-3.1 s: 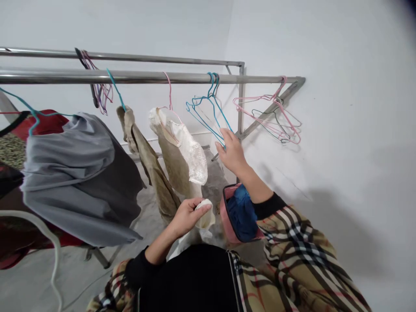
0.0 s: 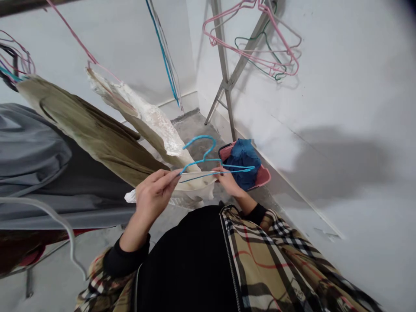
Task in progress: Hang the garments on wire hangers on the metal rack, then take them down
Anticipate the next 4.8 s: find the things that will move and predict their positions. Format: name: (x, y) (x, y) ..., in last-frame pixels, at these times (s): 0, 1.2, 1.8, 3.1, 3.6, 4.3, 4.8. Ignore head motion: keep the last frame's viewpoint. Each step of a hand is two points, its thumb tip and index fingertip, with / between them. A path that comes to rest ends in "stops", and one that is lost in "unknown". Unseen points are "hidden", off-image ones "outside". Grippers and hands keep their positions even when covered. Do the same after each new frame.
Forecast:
white blouse: (192, 189) (200, 184) (248, 191) (155, 127) (155, 120) stops
blue wire hanger: (208, 162) (187, 167) (214, 156) (99, 47) (123, 63) stops
blue ruffled blouse: (243, 161) (243, 161) (243, 161) (243, 161) (243, 161) (251, 140) (254, 132)
cream lace top: (143, 117) (143, 117) (143, 117) (121, 137) (114, 158) stops
left hand: (178, 178)/(181, 171) (170, 182)/(173, 178) (154, 129)/(163, 115) (96, 158)/(115, 149) (197, 168)/(206, 169) (231, 156)/(236, 156) (231, 158)/(235, 160)
right hand: (214, 170)/(212, 172) (238, 170)/(234, 162) (289, 178)/(286, 184) (142, 120)/(145, 114) (231, 174)/(231, 168) (248, 144)/(251, 142) (251, 143)/(250, 144)

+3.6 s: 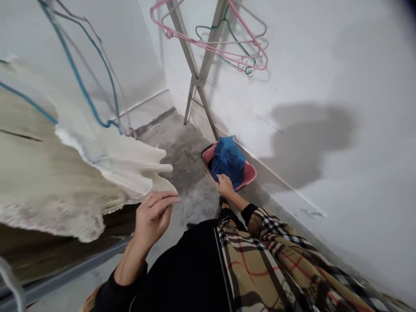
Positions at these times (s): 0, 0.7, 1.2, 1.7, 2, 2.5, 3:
blue ruffled blouse: (229, 160) (229, 157) (230, 150) (225, 160) (202, 181) (164, 242) (40, 283)
left hand: (170, 202)/(181, 201) (212, 168)/(217, 167) (213, 170)/(217, 170) (213, 162)/(212, 167) (182, 169)/(181, 170) (84, 259)/(98, 240) outside
right hand: (217, 183)/(216, 176) (231, 144)/(233, 140) (233, 143)/(232, 145) (211, 185)/(205, 178) (213, 207)/(203, 204) (183, 169)/(174, 169) unknown

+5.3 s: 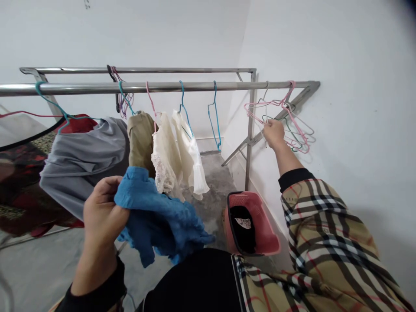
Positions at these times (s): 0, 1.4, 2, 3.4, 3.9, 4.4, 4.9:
blue wire hanger: (214, 120) (246, 230) (232, 213) (208, 173) (205, 171) (198, 174) (203, 170)
blue ruffled blouse: (162, 217) (184, 218) (203, 217) (199, 212) (198, 209) (198, 209) (204, 202)
pale grey wire hanger: (268, 114) (259, 116) stops
left hand: (133, 193)/(128, 182) (184, 182)/(183, 187) (201, 203)/(204, 195) (179, 186)/(176, 184) (170, 185)/(172, 182) (171, 186)/(170, 183) (179, 180)/(177, 179)
right hand: (266, 125)/(263, 123) (259, 219)/(250, 219) (232, 213)/(222, 212) (248, 197)/(247, 191) (253, 191)/(253, 184) (248, 224)/(242, 213) (255, 193)/(249, 192)

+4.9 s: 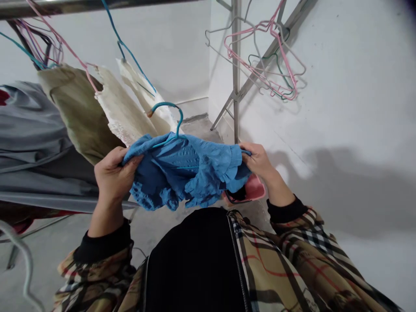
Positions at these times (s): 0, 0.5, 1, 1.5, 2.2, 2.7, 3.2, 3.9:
blue wire hanger: (176, 137) (189, 138) (228, 134) (225, 39) (166, 30) hidden hidden hidden
blue ruffled blouse: (185, 172) (195, 173) (232, 176) (244, 142) (184, 104) (184, 125) stops
black top with white lace collar: (237, 194) (237, 194) (237, 194) (237, 194) (237, 194) (237, 194) (242, 152) (242, 160)
left hand: (142, 154)/(141, 154) (146, 156)/(149, 156) (181, 162)/(180, 149) (181, 145)/(163, 125) (190, 160)/(180, 141) (219, 164)/(218, 161) (223, 170)/(222, 169) (222, 181)/(222, 180)
right hand: (236, 153)/(230, 153) (243, 176)/(240, 156) (299, 168)/(294, 165) (284, 135)/(276, 106) (185, 87)/(184, 87) unknown

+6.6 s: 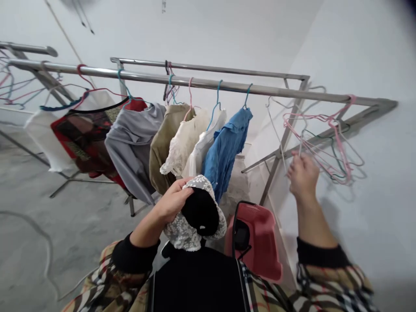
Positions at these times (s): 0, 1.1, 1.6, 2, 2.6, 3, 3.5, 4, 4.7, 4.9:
pale grey wire hanger: (286, 134) (252, 176) (258, 195) (264, 218) (233, 215) (232, 214) (242, 210) (241, 200) (218, 193) (202, 191)
black top with white lace collar: (197, 215) (229, 211) (229, 220) (208, 211) (216, 208) (223, 206) (230, 207) (221, 204) (233, 205) (219, 204)
left hand: (199, 190)/(204, 187) (204, 194)/(211, 186) (218, 214)/(217, 216) (207, 187)/(209, 188) unknown
right hand: (292, 162)/(287, 163) (244, 198)/(244, 195) (250, 203)/(251, 199) (288, 231)/(279, 238) (239, 214)/(236, 224) (234, 209)/(231, 221) (245, 204)/(243, 208) (228, 210)/(229, 206) (270, 201)/(265, 198) (261, 218)/(256, 211)

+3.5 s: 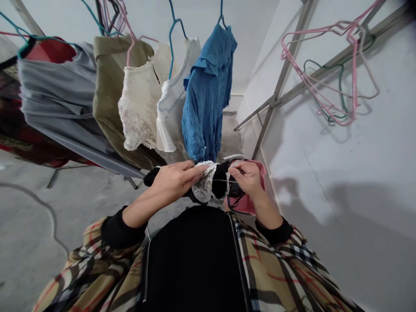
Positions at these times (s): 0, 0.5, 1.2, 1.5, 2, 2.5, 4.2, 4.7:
pale grey wire hanger: (226, 175) (226, 164) (200, 160) (183, 162) (201, 166) (257, 146) outside outside
black top with white lace collar: (203, 182) (198, 176) (212, 175) (201, 174) (211, 180) (254, 172) (238, 87) (238, 87)
left hand: (198, 174)/(206, 166) (187, 172)/(195, 161) (170, 172)/(173, 165) (164, 170)/(167, 163) (175, 173)/(181, 168) (174, 147)/(173, 140) (174, 196)/(175, 190) (173, 195)/(174, 190)
right hand: (229, 169)/(228, 173) (216, 174)/(217, 169) (259, 159)/(254, 156) (248, 179)/(244, 171) (246, 176)/(242, 176) (325, 161)/(319, 158) unknown

